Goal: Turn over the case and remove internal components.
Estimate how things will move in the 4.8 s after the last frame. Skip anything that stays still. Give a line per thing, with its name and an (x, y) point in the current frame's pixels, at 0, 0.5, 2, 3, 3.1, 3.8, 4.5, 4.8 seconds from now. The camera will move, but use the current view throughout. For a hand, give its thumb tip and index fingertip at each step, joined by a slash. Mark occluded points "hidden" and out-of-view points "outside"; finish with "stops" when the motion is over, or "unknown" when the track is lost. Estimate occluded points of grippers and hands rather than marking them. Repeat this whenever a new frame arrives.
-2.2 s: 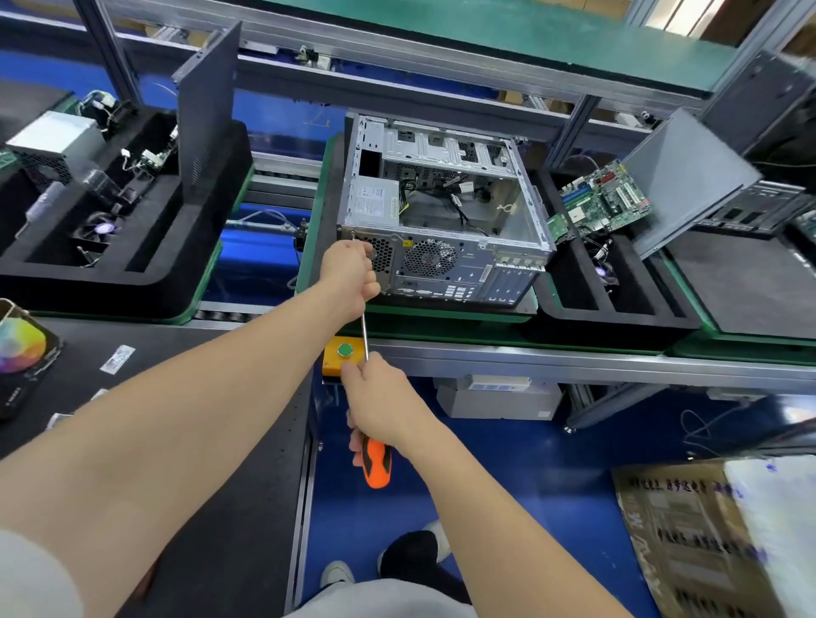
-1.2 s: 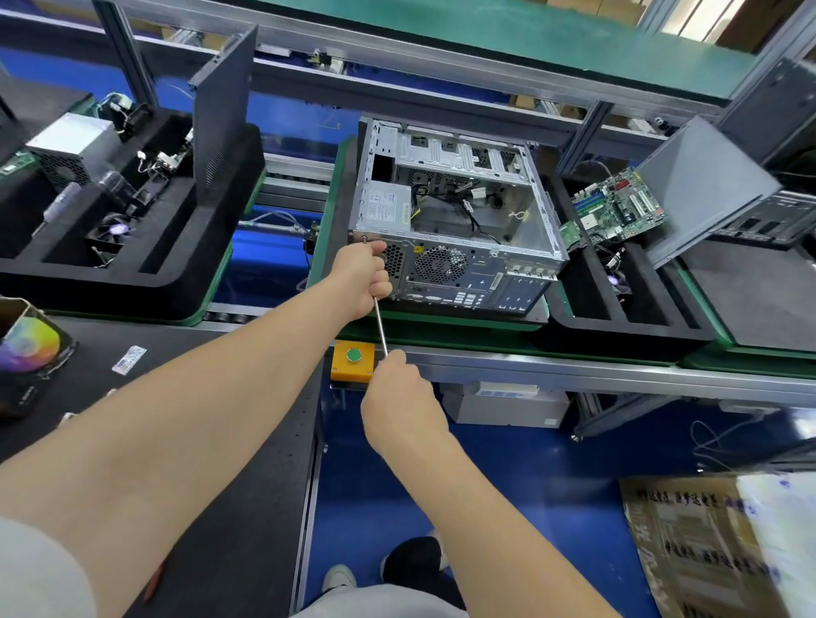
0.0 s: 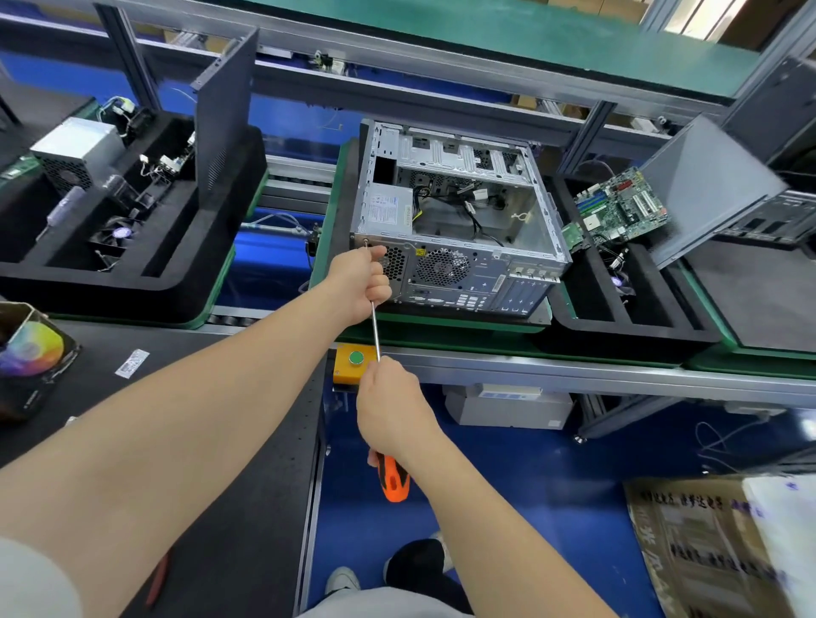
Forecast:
orange-handled screwdriver: (380, 375) (379, 375) (377, 374) (389, 371) (393, 372) (401, 369) (389, 373) (402, 363)
right hand: (350, 394)/(356, 404) (360, 368)/(359, 387) unknown

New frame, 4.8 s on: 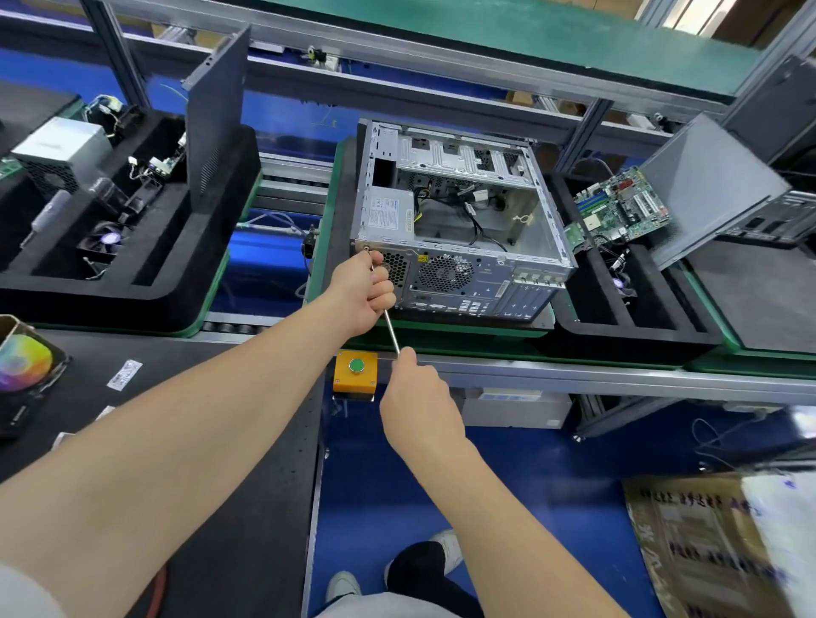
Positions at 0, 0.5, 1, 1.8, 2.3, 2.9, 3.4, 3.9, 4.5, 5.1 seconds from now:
orange-handled screwdriver: (405, 375) (392, 388) (397, 387) (384, 389) (400, 383) (398, 398) (504, 367) (626, 317) (604, 306) (620, 270)
right hand: (400, 386)/(401, 371) (374, 348)/(347, 360) (389, 375)/(387, 375) (363, 349)/(345, 359) (393, 367)/(389, 381) (394, 383)/(383, 402) (497, 372)/(473, 384) (618, 309)/(611, 316) (602, 303)/(594, 313) (622, 261)/(607, 272)

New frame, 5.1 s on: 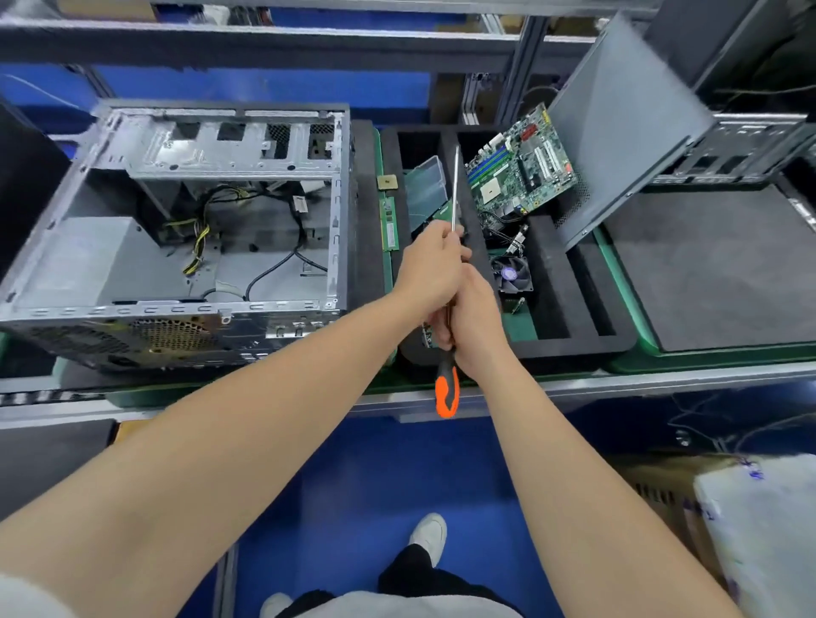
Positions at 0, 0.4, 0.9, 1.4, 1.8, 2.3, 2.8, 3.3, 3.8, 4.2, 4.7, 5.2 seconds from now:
orange-handled screwdriver: (451, 283) (287, 332) (72, 491) (140, 531) (117, 532) (102, 529) (103, 531) (92, 532) (98, 525) (59, 544) (59, 542) (66, 535)
left hand: (448, 231)/(462, 230) (252, 209)/(275, 196) outside/(14, 339) (98, 414)/(124, 389) (86, 399)/(101, 372) (82, 393)/(98, 372) (83, 393)/(99, 372) (80, 391)/(100, 375) (84, 391)/(100, 386) (85, 393)/(100, 387) (89, 395)/(110, 389) (90, 401)/(107, 392)
right hand: (451, 270)/(433, 289) (252, 262)/(227, 324) outside (105, 522)/(95, 530) (77, 516)/(68, 520) (65, 505)/(48, 518) stops

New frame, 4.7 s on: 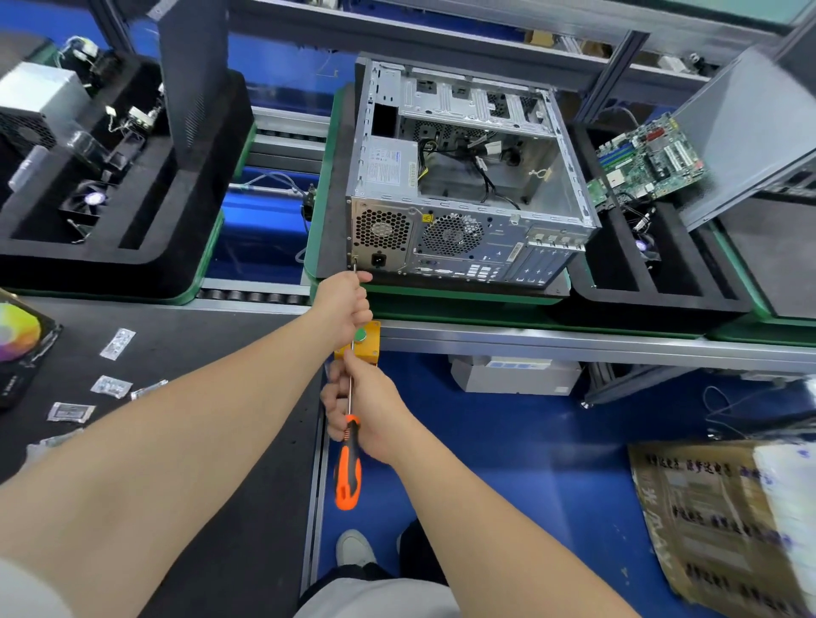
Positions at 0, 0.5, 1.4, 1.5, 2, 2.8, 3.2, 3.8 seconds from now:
orange-handled screwdriver: (351, 386) (353, 383) (365, 379) (362, 380) (348, 382) (380, 382) (396, 382) (381, 386)
left hand: (354, 283)/(372, 281) (354, 288)/(368, 283) (381, 181)/(364, 176) (381, 185)/(369, 179) (382, 186)/(371, 183) (386, 191)/(366, 211) (384, 192)/(364, 211) (395, 188)/(369, 247)
right hand: (343, 352)/(331, 383) (352, 361)/(343, 391) (362, 352)/(339, 361) (355, 354)/(338, 366) (351, 351)/(338, 376) unknown

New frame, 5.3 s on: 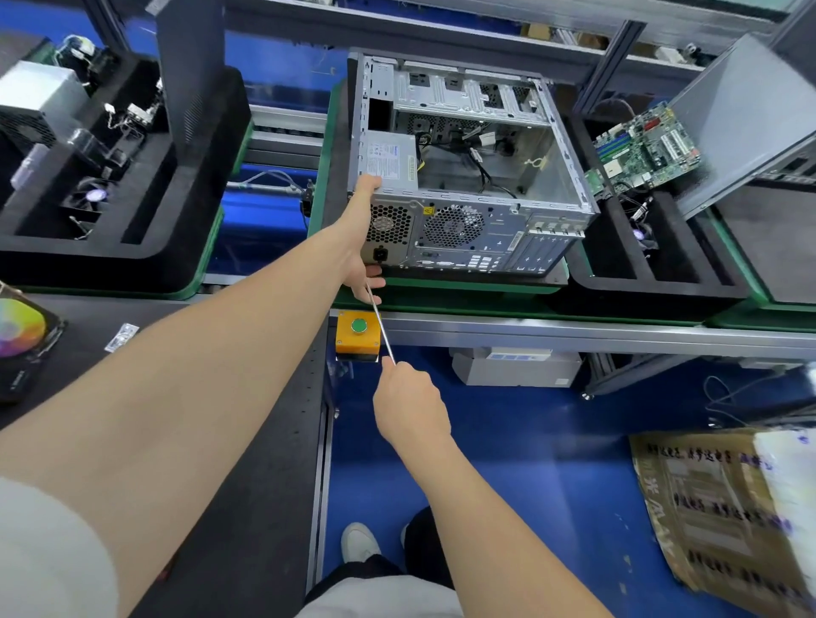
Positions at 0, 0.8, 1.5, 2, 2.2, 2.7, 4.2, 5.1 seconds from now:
orange-handled screwdriver: (396, 376) (366, 379) (375, 379) (368, 379) (378, 376) (380, 376) (390, 375) (377, 377)
left hand: (391, 179)/(370, 237) (395, 176)/(363, 230) (388, 175)/(371, 233) (388, 176)/(369, 233) (388, 177)/(369, 233) (393, 178)/(362, 227) (363, 273)/(371, 269) (363, 271)/(371, 264)
right hand: (392, 369)/(396, 383) (360, 377)/(345, 387) (368, 394)/(358, 399) (364, 382)/(349, 398) (383, 386)/(374, 405) (382, 397)/(369, 411) (383, 367)/(374, 384) (369, 362)/(360, 373)

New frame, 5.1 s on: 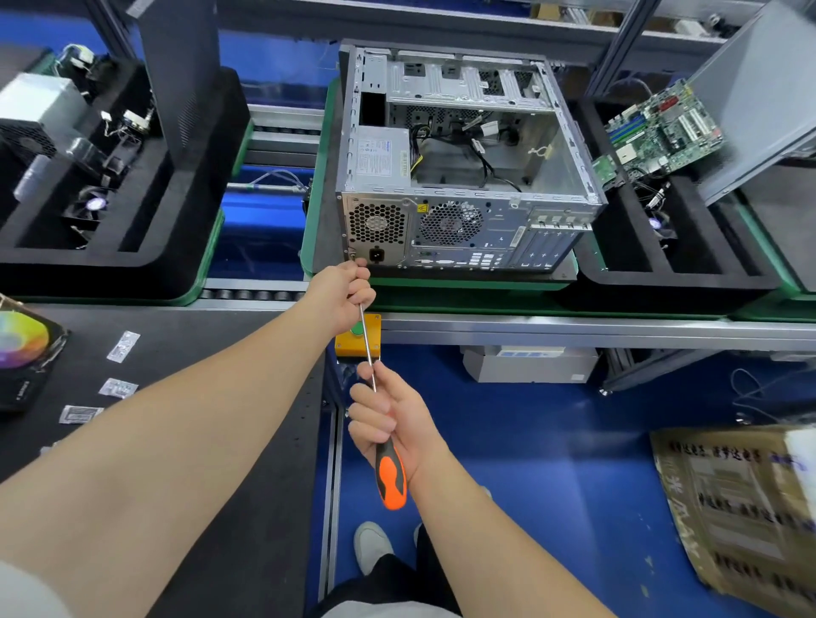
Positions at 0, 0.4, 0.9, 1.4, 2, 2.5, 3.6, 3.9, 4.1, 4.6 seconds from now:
orange-handled screwdriver: (374, 384) (378, 383) (381, 382) (391, 375) (389, 377) (378, 383) (367, 386) (388, 381) (398, 378) (390, 382)
right hand: (363, 368)/(352, 381) (379, 373)/(367, 384) (373, 359)/(355, 376) (385, 358)/(379, 373) (383, 362)/(380, 370) (368, 355)/(341, 351) (356, 364)/(337, 373) (386, 364)/(384, 375) (393, 369)/(397, 367) (388, 376)/(388, 382)

